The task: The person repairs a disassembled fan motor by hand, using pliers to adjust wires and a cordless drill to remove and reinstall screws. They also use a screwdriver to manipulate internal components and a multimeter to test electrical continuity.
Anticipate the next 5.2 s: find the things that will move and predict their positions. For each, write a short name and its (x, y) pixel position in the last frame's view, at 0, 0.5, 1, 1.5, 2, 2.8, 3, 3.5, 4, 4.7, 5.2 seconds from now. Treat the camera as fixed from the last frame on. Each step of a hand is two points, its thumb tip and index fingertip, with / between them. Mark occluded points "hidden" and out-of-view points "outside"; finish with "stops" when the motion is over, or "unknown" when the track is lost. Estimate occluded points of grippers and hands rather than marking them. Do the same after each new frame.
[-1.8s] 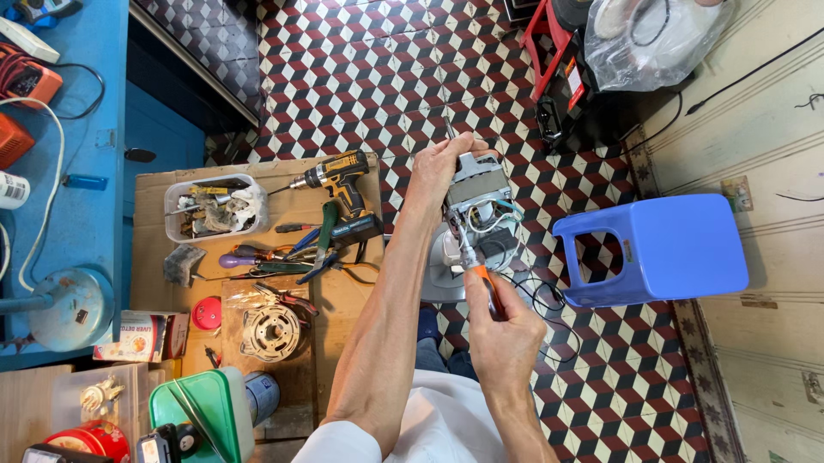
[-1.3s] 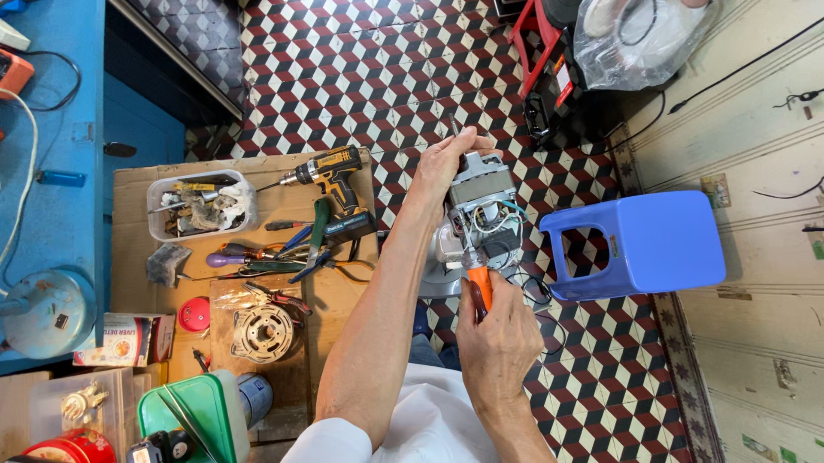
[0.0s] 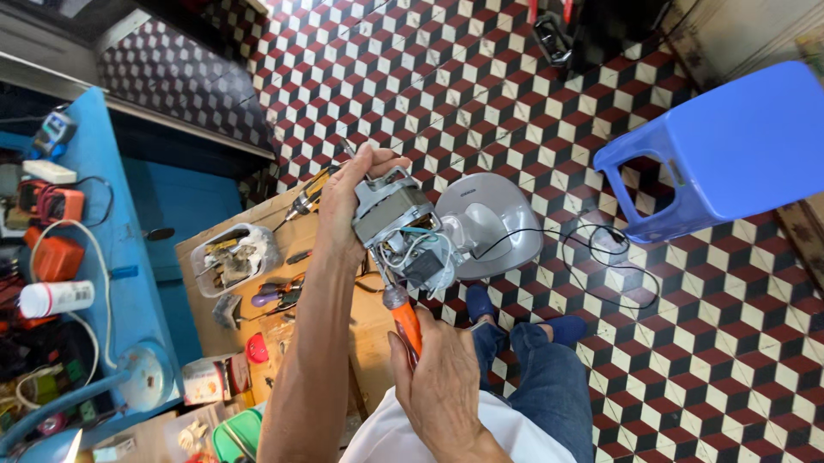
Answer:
orange-handled socket screwdriver: (402, 313) (428, 367) (475, 289) (461, 296) (464, 287) (471, 270) (464, 272) (468, 284) stops
left hand: (362, 151)/(390, 156) (358, 145)/(387, 151) (362, 151)/(390, 169) (353, 153)/(377, 168) (357, 150)/(385, 169) (339, 151)/(360, 168) (341, 147)/(364, 165) (347, 151)/(368, 169) (348, 148)/(369, 159) (351, 147)/(375, 155) (350, 147)/(377, 156)
right hand: (392, 339)/(418, 308) (424, 412)/(441, 364) (489, 316)/(478, 294) (480, 313)/(459, 294) (483, 303)/(462, 284) (486, 285)/(470, 269) (477, 287)/(463, 269) (483, 303)/(470, 282) (476, 302)/(463, 282) (481, 297)/(467, 280) (486, 296)/(469, 279)

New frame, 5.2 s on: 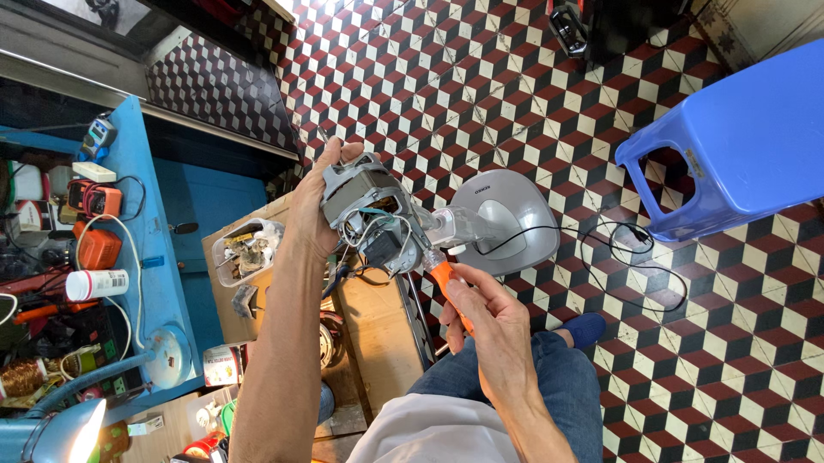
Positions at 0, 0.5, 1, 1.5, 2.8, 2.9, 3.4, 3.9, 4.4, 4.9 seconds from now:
grey stand fan with exposed motor: (371, 211) (370, 212) (376, 214) (373, 213) (338, 182) (338, 182) (338, 182) (338, 182) (366, 163) (385, 157)
orange-handled socket screwdriver: (440, 271) (440, 273) (444, 277) (449, 274) (645, 141) (623, 146) (518, 218) (449, 264) (415, 292) (397, 260)
long thin metal bolt: hidden hidden hidden hidden (603, 226) (592, 228) (532, 292) (477, 322) (416, 355) (398, 305)
left hand: (329, 141)/(358, 150) (327, 135)/(348, 154) (331, 149)/(368, 154) (339, 151)/(367, 152) (315, 204)/(333, 190) (350, 236)/(359, 221) (378, 274)/(390, 257) (345, 233)/(337, 210) (370, 219)/(364, 187) (377, 199)/(392, 177)
right hand: (457, 286)/(446, 270) (460, 283)/(443, 273) (464, 289)/(447, 278) (457, 294)/(456, 274) (661, 148)/(628, 143) (632, 153)/(606, 141) (520, 225)/(510, 221) (451, 303)/(454, 261) (411, 321)/(419, 287) (389, 267)/(396, 256)

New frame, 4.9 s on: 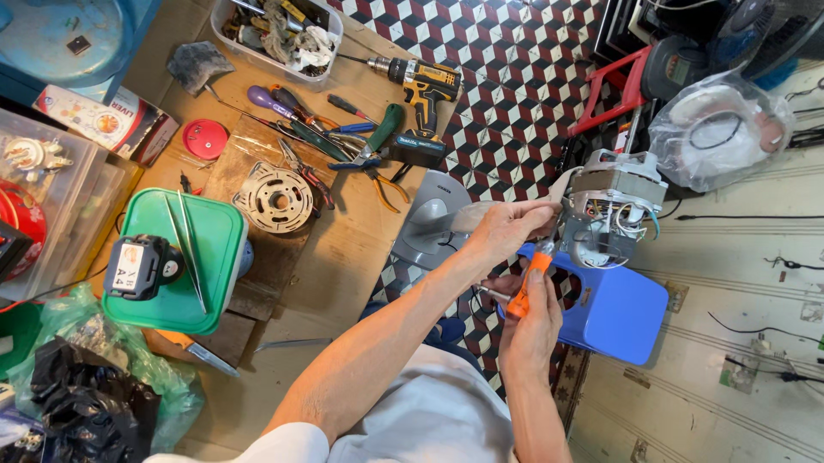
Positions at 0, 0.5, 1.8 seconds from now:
grey stand fan with exposed motor: (608, 208) (614, 211) (634, 212)
orange-handled socket screwdriver: (536, 270) (539, 264) (560, 266)
long thin metal bolt: (493, 293) (496, 286) (520, 288)
left hand: (548, 211)/(560, 204) (553, 225)/(563, 212) (582, 223)/(589, 210)
right hand: (537, 273)/(521, 259) (545, 272)/(528, 266) (563, 277)/(553, 264)

